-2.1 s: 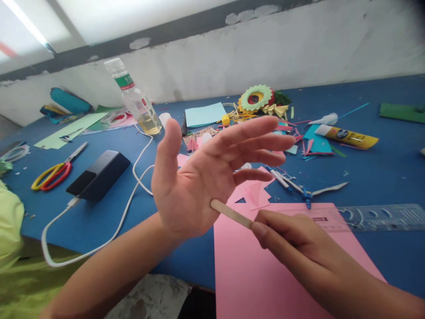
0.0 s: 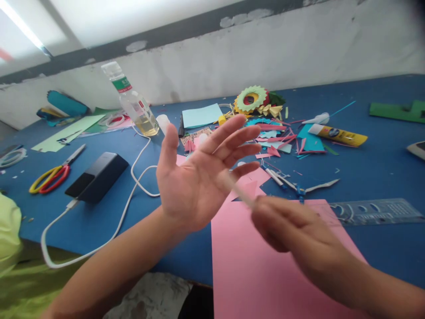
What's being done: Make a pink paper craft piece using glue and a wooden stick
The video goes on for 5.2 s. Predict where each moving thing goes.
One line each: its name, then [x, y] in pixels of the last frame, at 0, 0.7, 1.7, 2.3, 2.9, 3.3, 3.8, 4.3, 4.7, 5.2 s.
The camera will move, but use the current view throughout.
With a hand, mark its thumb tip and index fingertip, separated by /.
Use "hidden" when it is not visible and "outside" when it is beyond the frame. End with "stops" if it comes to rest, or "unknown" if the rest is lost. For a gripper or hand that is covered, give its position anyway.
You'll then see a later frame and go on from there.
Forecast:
wooden craft stick: [247, 198] [231, 203] [311, 149] [240, 203] [249, 193] [265, 182] [262, 188] [257, 190] [245, 199] [228, 211]
left hand: [172, 124]/[238, 117] [178, 123]/[240, 124] [176, 136]/[199, 166] [159, 127]/[257, 135] [210, 130]/[251, 147] [246, 167]/[277, 189] [243, 159]/[282, 172] [190, 120]/[261, 122] [177, 121]/[256, 120] [181, 125]/[266, 125]
right hand: [249, 204]/[263, 239] [241, 204]/[263, 235] [319, 163]/[321, 215] [251, 203]/[250, 223] [256, 200]/[259, 227] [275, 197]/[263, 211] [270, 196]/[260, 216] [265, 198]/[259, 222] [246, 211]/[260, 242] [237, 217]/[249, 240]

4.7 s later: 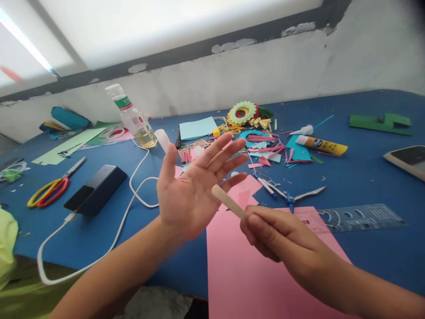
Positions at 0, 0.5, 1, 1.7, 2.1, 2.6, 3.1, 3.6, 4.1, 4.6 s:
wooden craft stick: [236, 208] [222, 220] [227, 225] [226, 216] [223, 219] [224, 219] [226, 216] [228, 217] stops
left hand: [173, 141]/[238, 140] [176, 144]/[246, 145] [169, 146]/[245, 144] [161, 150]/[260, 156] [170, 150]/[253, 156] [170, 149]/[257, 161] [175, 145]/[242, 151] [170, 145]/[245, 156] [165, 146]/[247, 153] [168, 146]/[250, 161]
right hand: [236, 220]/[250, 250] [230, 226]/[242, 248] [230, 227]/[254, 262] [229, 225]/[233, 243] [228, 226]/[235, 251] [231, 226]/[237, 251] [233, 222]/[243, 249] [235, 223]/[246, 251] [235, 224]/[246, 253] [237, 226]/[244, 255]

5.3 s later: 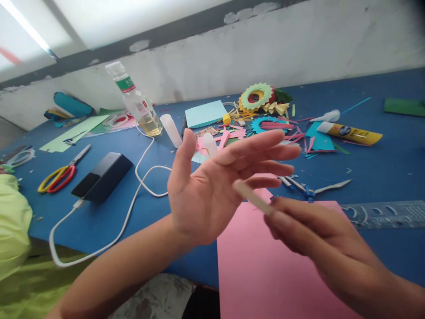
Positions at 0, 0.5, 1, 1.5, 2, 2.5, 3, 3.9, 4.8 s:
wooden craft stick: [260, 204] [248, 200] [247, 205] [247, 215] [248, 208] [248, 211] [246, 215] [257, 208] [290, 199]
left hand: [178, 129]/[292, 141] [187, 128]/[284, 137] [201, 129]/[313, 159] [209, 133]/[334, 169] [191, 126]/[335, 163] [184, 128]/[299, 138] [184, 132]/[305, 140] [189, 126]/[308, 140] [185, 127]/[303, 130]
right hand: [262, 215]/[277, 249] [256, 212]/[265, 238] [259, 211]/[268, 238] [258, 215]/[266, 248] [261, 213]/[271, 246] [261, 214]/[278, 249] [258, 217]/[273, 251] [263, 215]/[284, 252] [270, 209]/[288, 246]

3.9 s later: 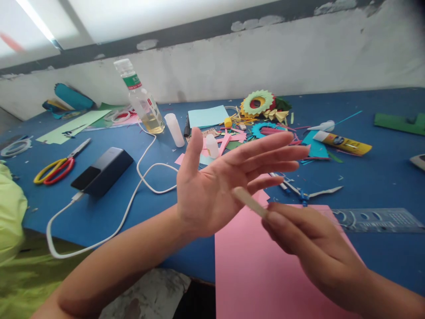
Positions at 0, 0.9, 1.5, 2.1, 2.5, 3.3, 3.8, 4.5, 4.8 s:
wooden craft stick: [256, 206] [287, 199] [271, 201] [287, 181] [296, 170] [302, 167] [303, 170] [300, 168] [308, 176]
left hand: [201, 126]/[306, 144] [195, 126]/[303, 136] [205, 119]/[301, 140] [220, 128]/[300, 149] [281, 181]/[307, 176] [268, 170]/[269, 154] [263, 166]/[282, 160] [252, 165]/[309, 149] [283, 202]/[304, 167]
right hand: [262, 212]/[279, 248] [268, 208]/[283, 242] [267, 208]/[279, 242] [292, 187]/[273, 203] [309, 179]/[298, 169] [322, 178]/[297, 175] [320, 178]/[300, 180] [315, 177]/[295, 180] [321, 180]/[305, 192]

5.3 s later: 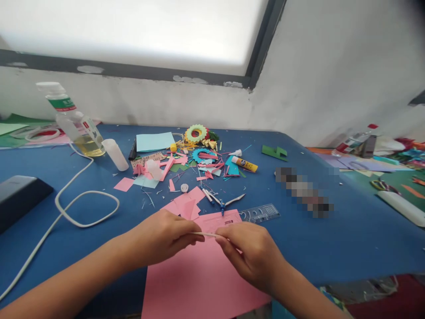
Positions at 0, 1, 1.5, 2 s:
wooden craft stick: [211, 235] [235, 187] [234, 188] [235, 185]
left hand: [199, 238]/[202, 240] [205, 246]/[213, 247] [210, 251]/[204, 259] unknown
right hand: [221, 238]/[216, 242] [245, 191]/[232, 184] [243, 192]/[233, 185] [247, 188]/[234, 185]

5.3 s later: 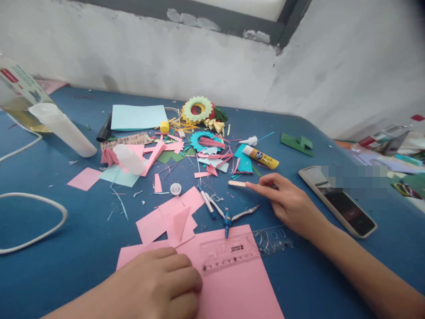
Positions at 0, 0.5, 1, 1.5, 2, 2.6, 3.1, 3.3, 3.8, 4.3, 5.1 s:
wooden craft stick: [245, 184] [245, 186] [246, 185] [230, 240] [220, 267] [221, 261] [213, 271] [215, 265] [222, 257] [224, 244] [227, 247]
right hand: [271, 192]/[243, 186] [271, 192]/[243, 187] [274, 190]/[246, 186] [255, 245]/[227, 233] [244, 273]/[208, 267] [242, 281]/[212, 257] [225, 289]/[196, 239] [225, 285]/[199, 236] [232, 276]/[203, 225] [229, 270]/[210, 216] [231, 270]/[211, 220]

